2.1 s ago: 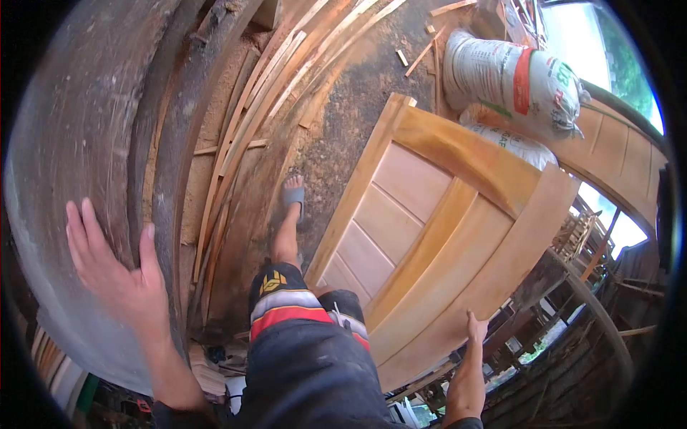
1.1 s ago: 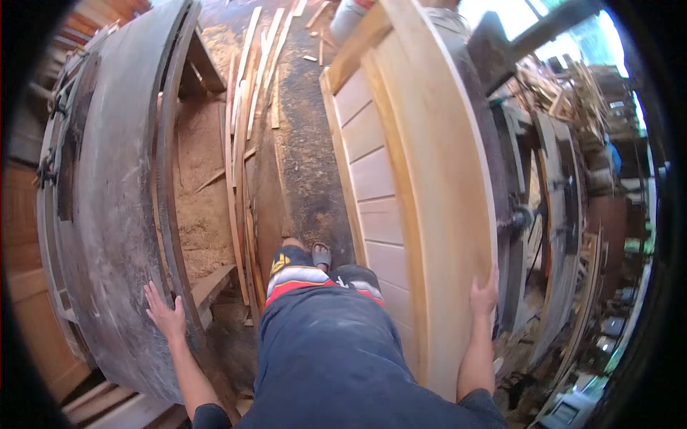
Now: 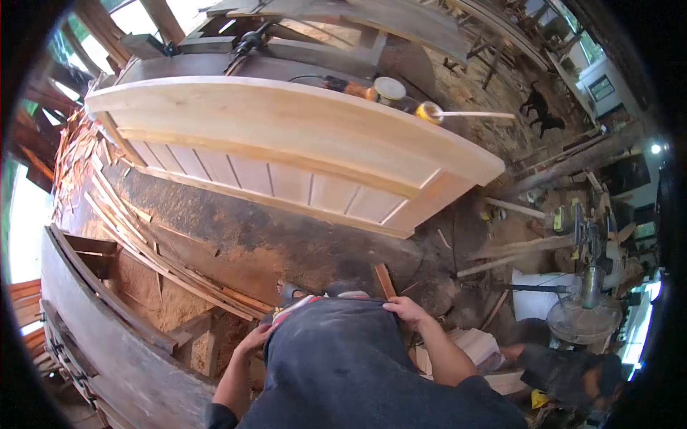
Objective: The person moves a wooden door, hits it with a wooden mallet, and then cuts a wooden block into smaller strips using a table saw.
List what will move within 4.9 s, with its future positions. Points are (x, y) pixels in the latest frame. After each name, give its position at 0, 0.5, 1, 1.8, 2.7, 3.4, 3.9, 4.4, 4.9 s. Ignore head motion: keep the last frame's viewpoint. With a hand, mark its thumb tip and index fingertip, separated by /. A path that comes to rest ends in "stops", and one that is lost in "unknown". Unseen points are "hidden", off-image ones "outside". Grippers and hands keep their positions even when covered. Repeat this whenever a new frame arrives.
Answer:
left hand: (275, 326)/(274, 327) (315, 333)/(317, 339) (326, 392)/(331, 389) (216, 265)/(212, 251) (108, 248)/(111, 251) (39, 213)/(40, 217) (39, 248)/(40, 259) (43, 294)/(45, 298) (45, 301)/(47, 302)
right hand: (382, 309)/(381, 310) (429, 320)/(421, 320) (439, 356)/(435, 357) (241, 259)/(234, 253) (104, 163)/(109, 162) (83, 145)/(86, 143) (47, 167)/(50, 166) (34, 230)/(35, 228) (24, 291)/(26, 291)

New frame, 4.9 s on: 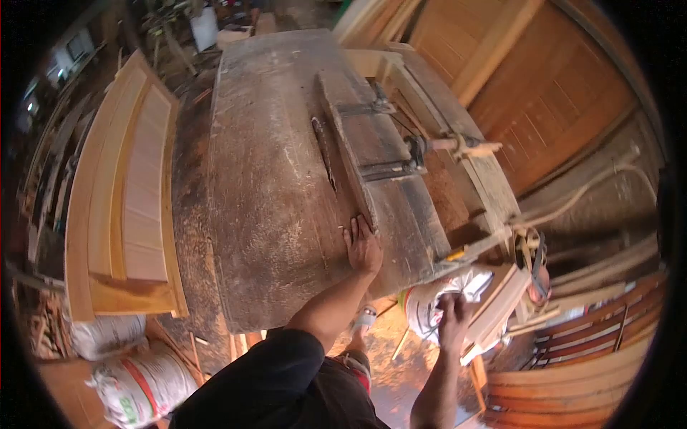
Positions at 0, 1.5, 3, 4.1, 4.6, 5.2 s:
left hand: (377, 235)/(360, 217) (375, 238)/(357, 215) (375, 239)/(357, 216) (340, 245)/(329, 232) (342, 245)/(315, 250) (332, 257)/(309, 249)
right hand: (446, 295)/(443, 298) (417, 159)/(410, 147) (408, 154)/(403, 144) (492, 187)/(492, 181) (472, 250)/(464, 250) (478, 253)/(470, 253)

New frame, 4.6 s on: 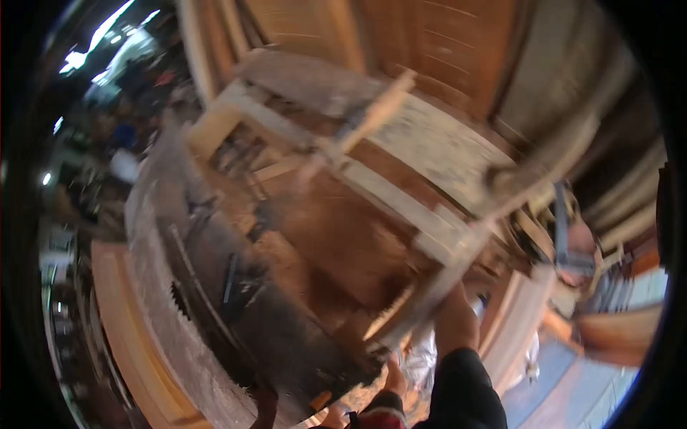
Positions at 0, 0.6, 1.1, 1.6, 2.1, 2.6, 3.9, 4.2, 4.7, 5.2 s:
pale wooden strip: (526, 322) (526, 322) (513, 343) (432, 390) (237, 375) (244, 372) (226, 337) (215, 324) (255, 392) (251, 410)
left hand: (262, 375)/(249, 383) (268, 381)/(250, 379) (253, 382)/(242, 371) (216, 395)/(210, 387) (238, 397)/(225, 383) (238, 385)/(225, 374) (233, 379)/(221, 367) (224, 363)/(214, 352) (250, 421)/(244, 406) outside/(248, 420)
right hand: (456, 254)/(447, 257) (466, 256)/(456, 257) (473, 370)/(500, 362) outside (255, 416)/(245, 408) outside/(261, 418) (258, 400)/(243, 385) (245, 386)/(236, 371) outside outside

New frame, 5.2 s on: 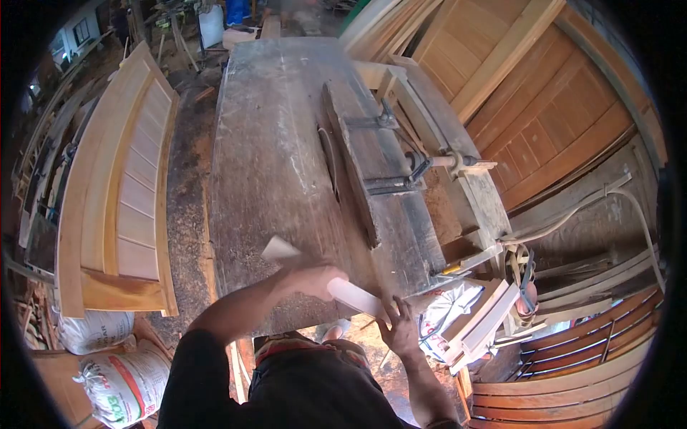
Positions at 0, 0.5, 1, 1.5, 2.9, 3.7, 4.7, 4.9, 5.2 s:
pale wooden strip: (331, 282) (360, 254) (357, 239) (350, 207) (365, 284) (402, 229) stops
pale wooden strip: hidden hidden hidden hidden (489, 320) (489, 320) (361, 259) (362, 250) (359, 244)
thin wood offcut: hidden hidden hidden hidden hidden (200, 245) (202, 304) (203, 318) (203, 318)
left hand: (330, 297)/(348, 285) (359, 265)/(347, 248) (358, 246)/(347, 230) (355, 247)/(347, 231) (370, 321)/(366, 316) (219, 277)/(207, 269) (345, 274)/(337, 258) (362, 266)/(352, 250) (359, 259)/(350, 242)
right hand: (378, 321)/(386, 299) (366, 320)/(373, 302) (365, 301)/(371, 283) (357, 264)/(358, 249) (364, 358)/(380, 342) (467, 313)/(478, 311) (379, 325)/(382, 310) (373, 316)/(373, 304) (371, 309)/(374, 294)

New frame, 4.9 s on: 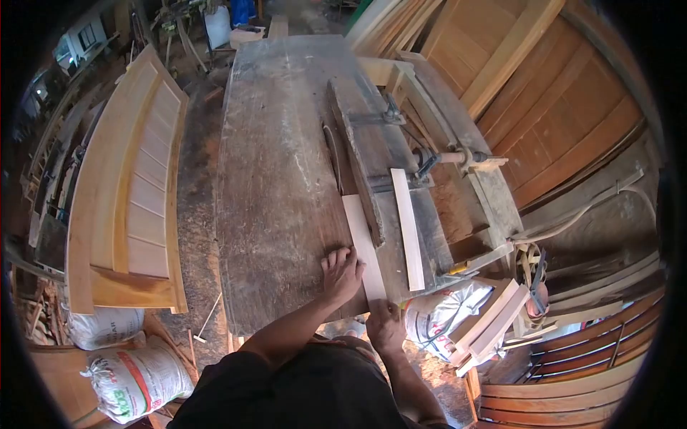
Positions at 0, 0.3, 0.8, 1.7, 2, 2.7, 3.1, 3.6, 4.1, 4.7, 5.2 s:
pale wooden strip: (365, 249) (362, 242) (357, 215) (349, 188) (347, 187) (340, 258) (345, 283) (365, 251) (359, 230) (353, 204) (358, 221)
left hand: (364, 266)/(354, 249) (361, 258)/(352, 241) (354, 231)/(345, 215) (350, 231)/(345, 216) (347, 235)/(347, 222) (352, 270)/(347, 264) (348, 306)/(361, 278) (365, 263)/(352, 243) (359, 236)/(347, 220) (356, 240)/(350, 226) (360, 263)/(357, 254)
right hand: (375, 317)/(375, 305) (373, 309)/(376, 294) (365, 274)/(366, 265) (358, 248)/(357, 233) (354, 246)/(356, 236) (359, 344)/(363, 326) (398, 324)/(402, 297) (373, 319)/(375, 304) (371, 293)/(371, 278) (360, 266)/(365, 250) (367, 289)/(378, 271)

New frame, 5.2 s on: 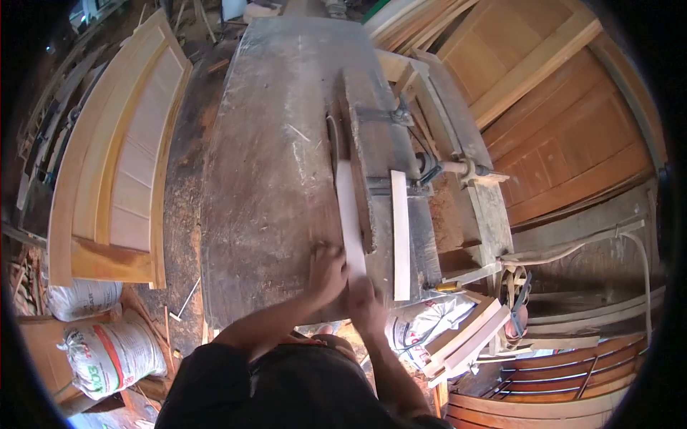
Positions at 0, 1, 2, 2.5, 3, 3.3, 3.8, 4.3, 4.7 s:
pale wooden strip: (351, 223) (408, 243) (407, 234) stops
reddish wooden strip: hidden (486, 340) (352, 278) (353, 253) (348, 217) (345, 205) (343, 191) (343, 202) (348, 255)
left hand: (348, 268)/(346, 258) (399, 311)/(406, 278) (333, 272)/(325, 256) (347, 257)/(340, 239) (345, 251)/(338, 232) (344, 249)/(338, 229) (340, 229)/(335, 210) (342, 254)/(339, 234) (351, 307)/(347, 289)
right hand: (351, 297)/(366, 279) (456, 348)/(468, 354) (362, 347)/(383, 327) (352, 315)/(358, 303) (350, 278)/(356, 268) (347, 270)/(351, 256) (350, 263)/(350, 244) (346, 274)/(347, 256) (351, 331)/(357, 316)

